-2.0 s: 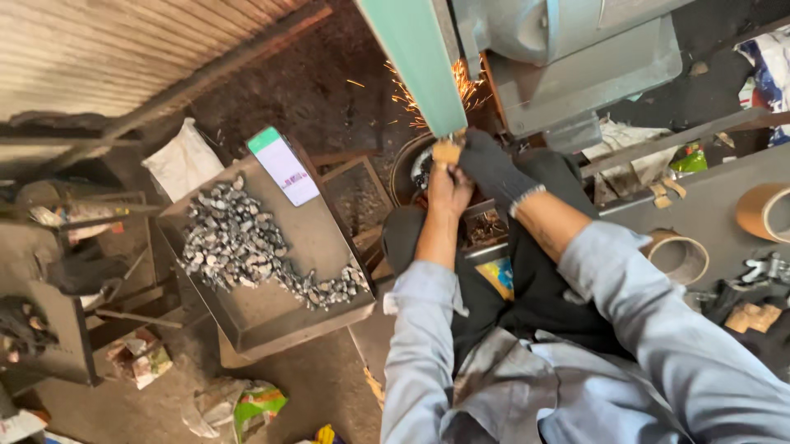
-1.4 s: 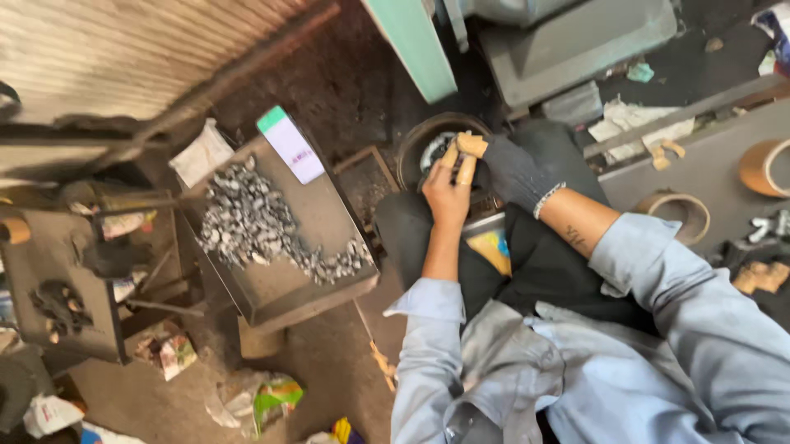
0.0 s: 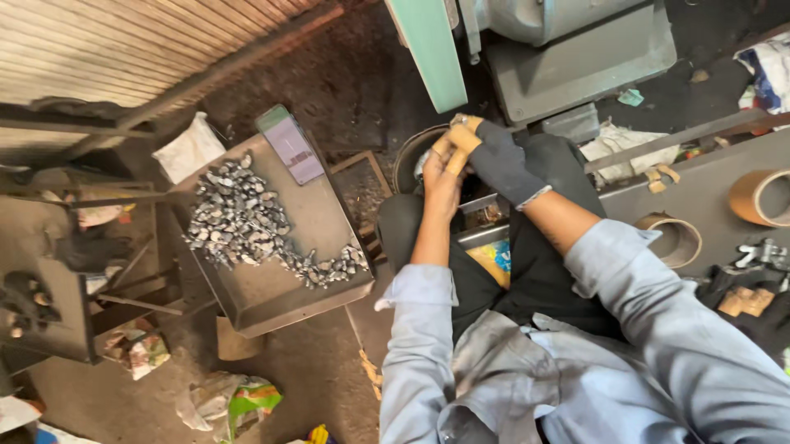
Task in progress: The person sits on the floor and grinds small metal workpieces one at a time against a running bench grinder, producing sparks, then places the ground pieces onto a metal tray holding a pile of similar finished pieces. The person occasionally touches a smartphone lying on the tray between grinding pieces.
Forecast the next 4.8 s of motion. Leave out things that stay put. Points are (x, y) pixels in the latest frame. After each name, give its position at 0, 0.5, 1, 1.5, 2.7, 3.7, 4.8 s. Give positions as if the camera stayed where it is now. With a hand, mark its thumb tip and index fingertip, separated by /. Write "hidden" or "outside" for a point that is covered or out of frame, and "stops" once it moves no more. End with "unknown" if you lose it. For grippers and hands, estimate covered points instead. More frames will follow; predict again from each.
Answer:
small shiny metal workpiece: (458, 121) (420, 126) hidden hidden hidden hidden hidden
small shiny metal workpiece: hidden hidden hidden (397, 183) (465, 155) (467, 146) (444, 116)
left hand: (462, 144)/(460, 132) (410, 113)/(416, 110) (311, 194)/(291, 184) (391, 197)/(380, 185) (466, 173)/(466, 170) (483, 161)/(480, 156) (431, 112)/(428, 103)
right hand: (453, 131)/(450, 133) (428, 162)/(411, 130) (428, 205)/(429, 177) (433, 200)/(420, 183) (470, 182)/(465, 141) (466, 156)/(461, 151) (447, 132)/(433, 124)

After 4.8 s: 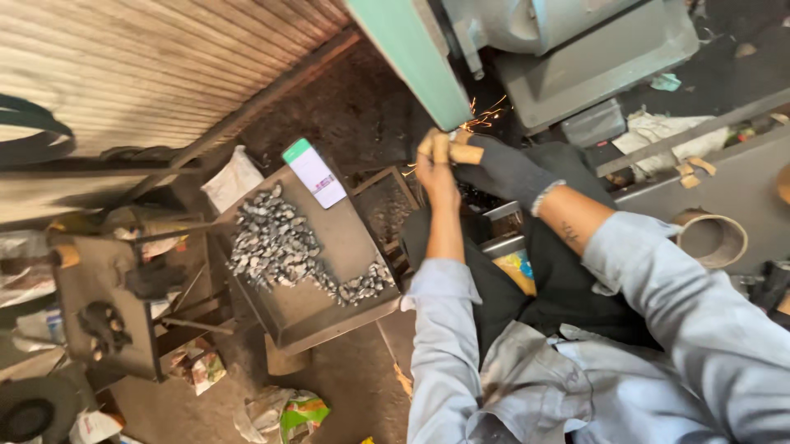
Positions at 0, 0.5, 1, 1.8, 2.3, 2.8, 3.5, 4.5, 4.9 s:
small shiny metal workpiece: hidden hidden hidden (470, 131) (468, 180) (450, 132) (472, 126) (450, 135) hidden
left hand: (441, 132)/(438, 122) (387, 223)/(375, 211) (390, 234)/(378, 225) (462, 131)/(479, 127) (477, 186)/(472, 182) (445, 134)/(440, 121) (497, 132)/(492, 131) (444, 131)/(431, 117) (373, 256)/(357, 239)
right hand: (455, 150)/(442, 143) (464, 205)/(461, 179) (452, 224)/(449, 184) (461, 152)/(462, 147) (481, 198)/(470, 166) (455, 137)/(445, 140) (471, 132)/(471, 134) (448, 155)/(433, 150) (464, 209)/(461, 184)

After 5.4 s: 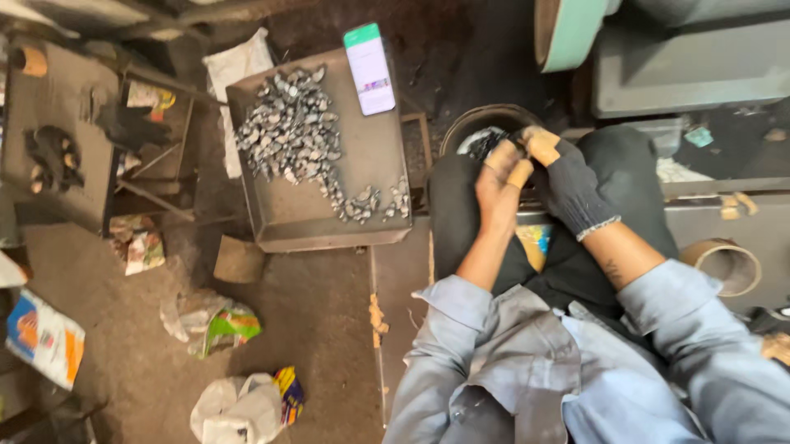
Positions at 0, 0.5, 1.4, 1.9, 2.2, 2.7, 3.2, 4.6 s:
small shiny metal workpiece: (520, 139) (551, 88) (541, 109) (536, 123) (545, 88) (552, 100) (533, 81) hidden
left hand: (525, 164)/(514, 142) (544, 98)/(549, 98) (542, 120)/(533, 98) (541, 147)/(534, 139) (557, 112)/(556, 104) (550, 119)/(546, 104) (527, 64)/(523, 56) (563, 149)/(570, 153)
right hand: (539, 140)/(524, 134) (535, 112)/(534, 106) (551, 109)/(535, 107) (537, 135)/(530, 131) (553, 92)/(544, 99) (547, 99)/(556, 89) (532, 96)/(518, 83) (572, 148)/(552, 135)

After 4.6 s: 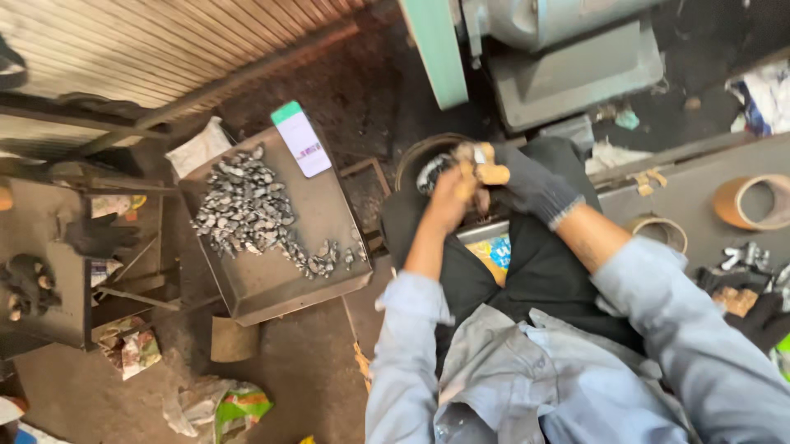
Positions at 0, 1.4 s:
small shiny metal workpiece: (478, 154) (422, 129)
left hand: (480, 171)/(488, 173) (428, 144)/(429, 134)
right hand: (479, 171)/(462, 163) (428, 168)/(421, 141)

